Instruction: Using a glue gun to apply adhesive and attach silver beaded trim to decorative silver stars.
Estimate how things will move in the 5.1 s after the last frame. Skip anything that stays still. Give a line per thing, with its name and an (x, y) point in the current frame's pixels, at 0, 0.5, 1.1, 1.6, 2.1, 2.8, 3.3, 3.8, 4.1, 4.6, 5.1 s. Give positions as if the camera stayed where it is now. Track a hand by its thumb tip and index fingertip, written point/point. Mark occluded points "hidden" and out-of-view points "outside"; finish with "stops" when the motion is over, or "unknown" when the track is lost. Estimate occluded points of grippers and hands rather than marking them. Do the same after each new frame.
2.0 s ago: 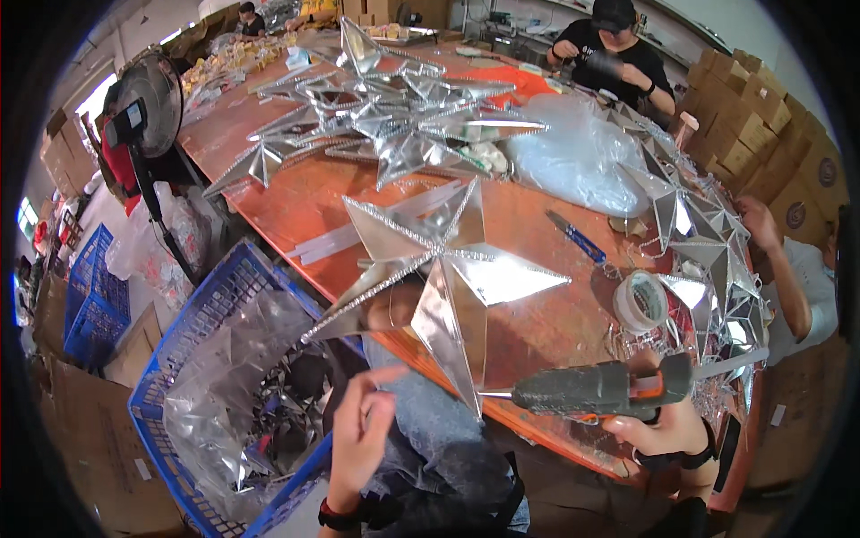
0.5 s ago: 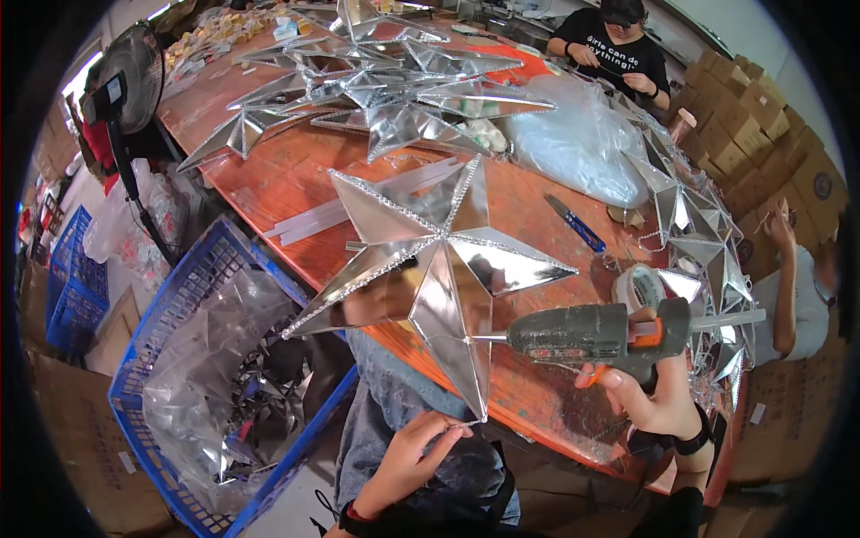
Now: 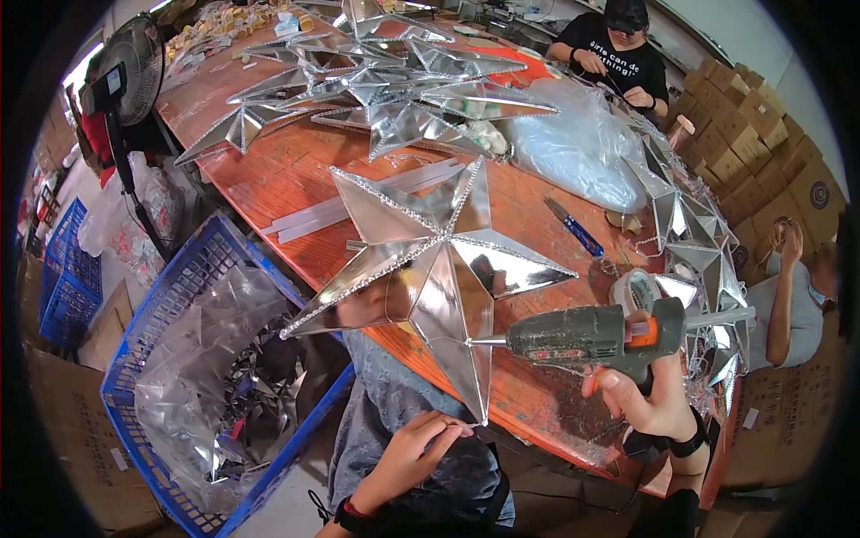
green hot glue gun with orange trigger: (601, 334) (615, 284) (579, 238) (580, 251) (653, 297) stops
silver star with beaded trim: (445, 237) (450, 238) (453, 239) (455, 241) (444, 238) (454, 240) (503, 269) (472, 264) (472, 247) (449, 229) (438, 232)
left hand: (459, 432)/(466, 432) (458, 430)/(463, 425) (457, 433)/(462, 424) (457, 434)/(462, 423) (449, 431)/(457, 431) (463, 466)/(487, 461) (471, 505)/(486, 508) (427, 418)/(485, 409) (449, 382)/(491, 383) stops
right hand: (592, 385)/(598, 358) (606, 337)/(610, 311) (573, 291)/(579, 285) (581, 290)/(585, 321) (651, 345)/(656, 320) (690, 316)/(686, 312) (520, 526)/(500, 515) outside outside (482, 227)/(480, 223) (452, 242)/(457, 229)

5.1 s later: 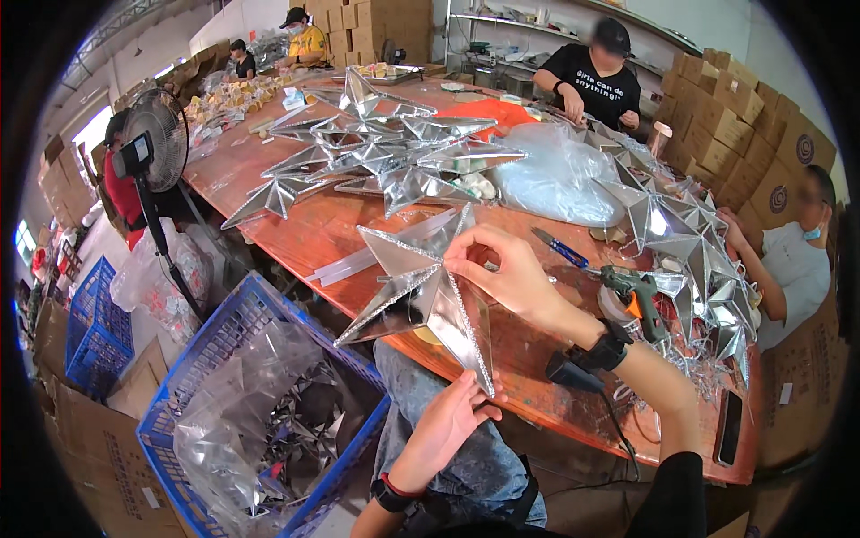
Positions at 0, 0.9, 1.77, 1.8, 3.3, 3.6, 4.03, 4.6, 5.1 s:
silver star with beaded trim: (441, 264) (445, 261) (444, 261) (445, 261) (474, 267) (462, 272) (550, 269) (478, 46) (453, 104)
left hand: (463, 372)/(493, 378) (462, 372)/(492, 379) (463, 373)/(493, 379) (464, 373)/(491, 381) (435, 377)/(497, 364) (427, 371)/(484, 351) (475, 383)/(521, 366) (442, 349)/(484, 347) (382, 377)/(409, 376)
right hand: (450, 268)/(454, 258) (458, 263)/(457, 255) (466, 266)/(458, 257) (466, 266)/(458, 257) (553, 373)/(564, 348) (557, 342)/(567, 271) (574, 329)/(585, 262) (493, 95)/(521, 101) (495, 86)/(528, 78)

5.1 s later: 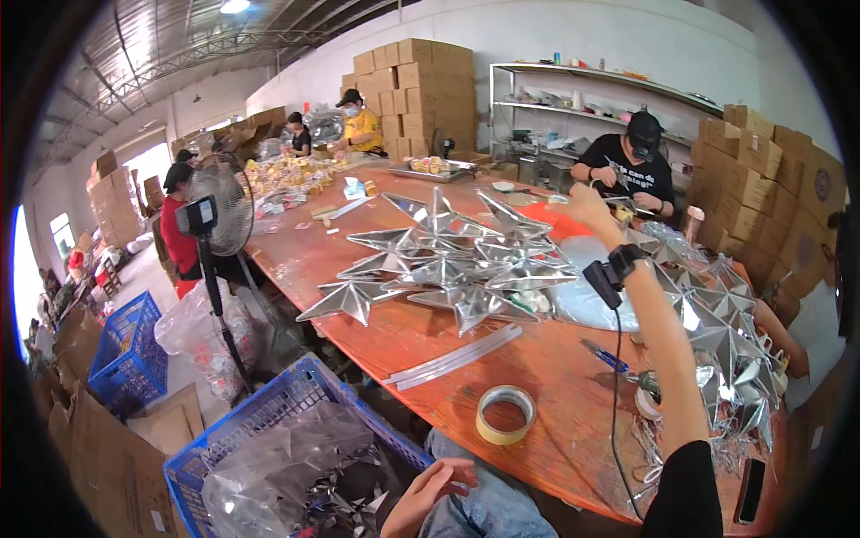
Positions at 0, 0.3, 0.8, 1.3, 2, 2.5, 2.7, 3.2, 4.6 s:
green hot glue gun with orange trigger: (649, 383) (649, 383) (649, 383) (649, 383) (649, 383) (649, 383) (658, 383) (687, 363) (611, 487)
silver star with beaded trim: hidden hidden (724, 332) (760, 260) (506, 378) (517, 392) (514, 391) (513, 389) (517, 384)
left hand: (448, 468)/(469, 467) (435, 445)/(447, 447) (400, 438)/(410, 465) (421, 433)/(434, 448) (445, 450)/(469, 458) (521, 499)/(522, 483) (529, 499)/(535, 515) (513, 495)/(524, 518) (517, 508)/(530, 521)
right hand: (546, 210)/(573, 198) (655, 261)/(661, 276) (711, 362)/(735, 347) (758, 313)/(779, 287) (567, 398)/(549, 416) (650, 397)/(646, 399) (678, 402)/(685, 401) (687, 392)/(682, 386) (608, 516)/(613, 494)

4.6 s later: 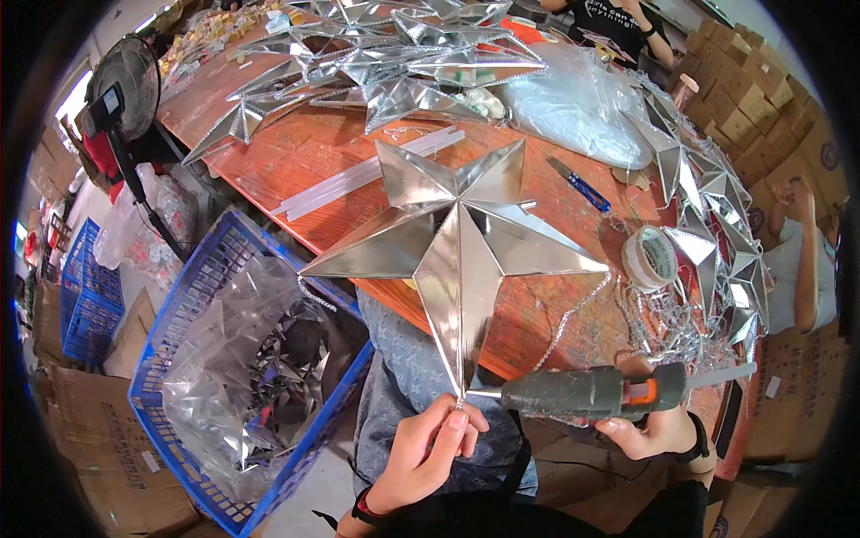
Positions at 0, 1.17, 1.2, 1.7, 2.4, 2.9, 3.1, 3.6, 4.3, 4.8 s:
green hot glue gun with orange trigger: (598, 393) (618, 264) (618, 253) (591, 211) (680, 231) (657, 244) stops
silver star with beaded trim: (457, 200) hidden hidden (472, 205) (441, 209) (449, 201) (479, 209) (448, 204) (414, 200) (451, 198)
right hand: (589, 436)/(598, 403) (613, 315)/(608, 298) (616, 306)/(610, 290) (591, 255)/(591, 277) (682, 257)/(686, 271) (665, 260)/(661, 255) (707, 281)/(702, 283) (758, 321)/(755, 326) (632, 426)/(666, 400) (531, 435)/(546, 425)

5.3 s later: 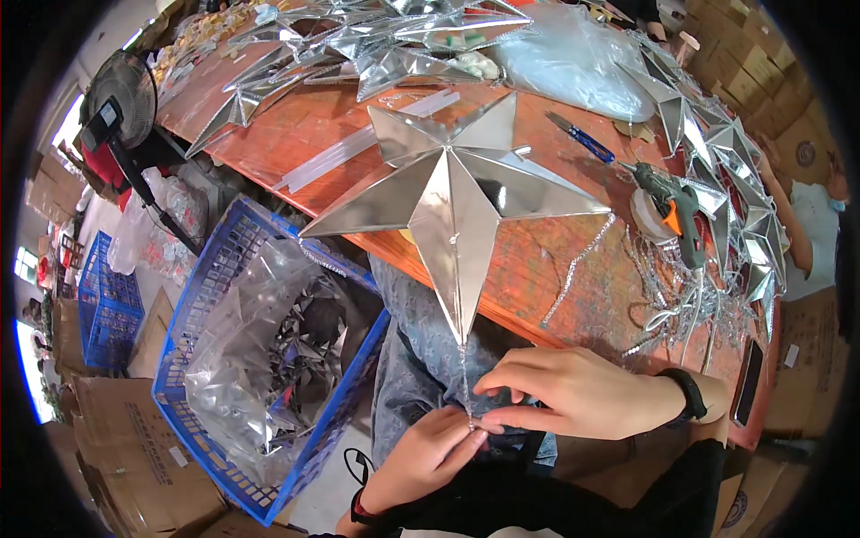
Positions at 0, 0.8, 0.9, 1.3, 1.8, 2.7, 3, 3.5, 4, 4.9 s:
left hand: (484, 439)/(491, 429) (465, 395)/(476, 399) (471, 401)/(477, 404) (472, 434)/(479, 433) (473, 421)/(485, 429) (428, 339)/(495, 332) (444, 293)/(507, 301) (457, 299)/(503, 321) (448, 263)/(447, 214) (457, 246)/(450, 198)
right hand: (499, 422)/(500, 394) (489, 424)/(482, 425) (495, 422)/(490, 411) (520, 400)/(521, 388) (522, 439)/(507, 420) (557, 525)/(511, 520) outside (457, 141)/(461, 135) (453, 160)/(459, 150) (455, 156)/(458, 145)

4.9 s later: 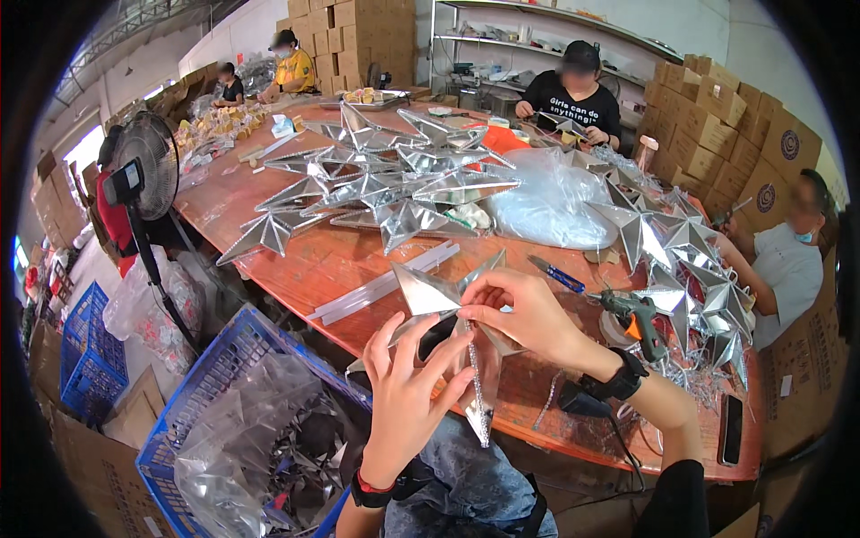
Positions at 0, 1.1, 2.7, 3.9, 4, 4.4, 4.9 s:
green hot glue gun with orange trigger: (629, 309) (629, 309) (629, 309) (627, 310) (628, 308) (673, 263) (649, 290)
left hand: (469, 375)/(464, 342) (456, 351)/(461, 323) (445, 336)/(448, 309) (366, 346)/(360, 325) (325, 379)/(321, 374) (259, 460)/(266, 467) (326, 440)/(309, 424)
right hand: (466, 310)/(468, 301) (592, 338)/(591, 342) (689, 362)/(673, 379) (638, 330)/(650, 328) (635, 332)/(647, 329) (681, 295)/(671, 298) (657, 336)/(644, 326)

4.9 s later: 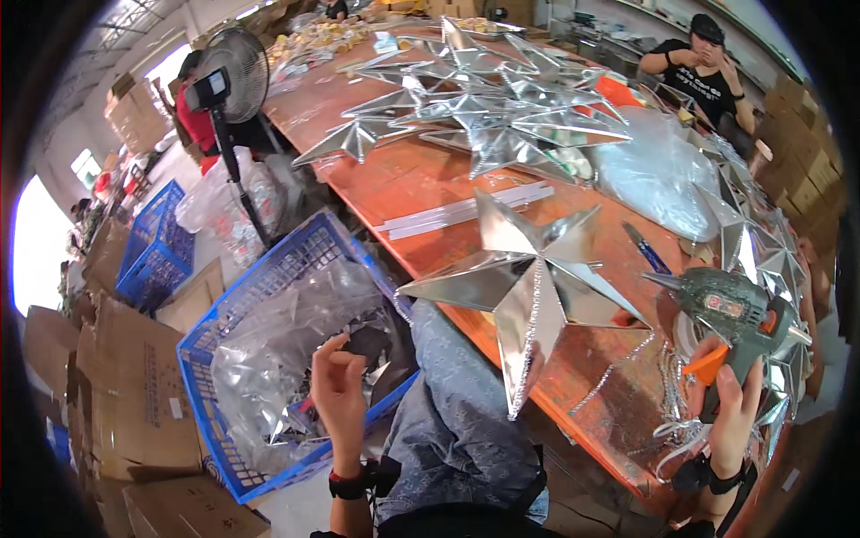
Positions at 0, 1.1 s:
green hot glue gun with orange trigger: (736, 307) (704, 329)
left hand: (357, 360)/(344, 340) (488, 353)/(451, 321)
right hand: (726, 364)/(717, 346) (695, 377)/(695, 341)

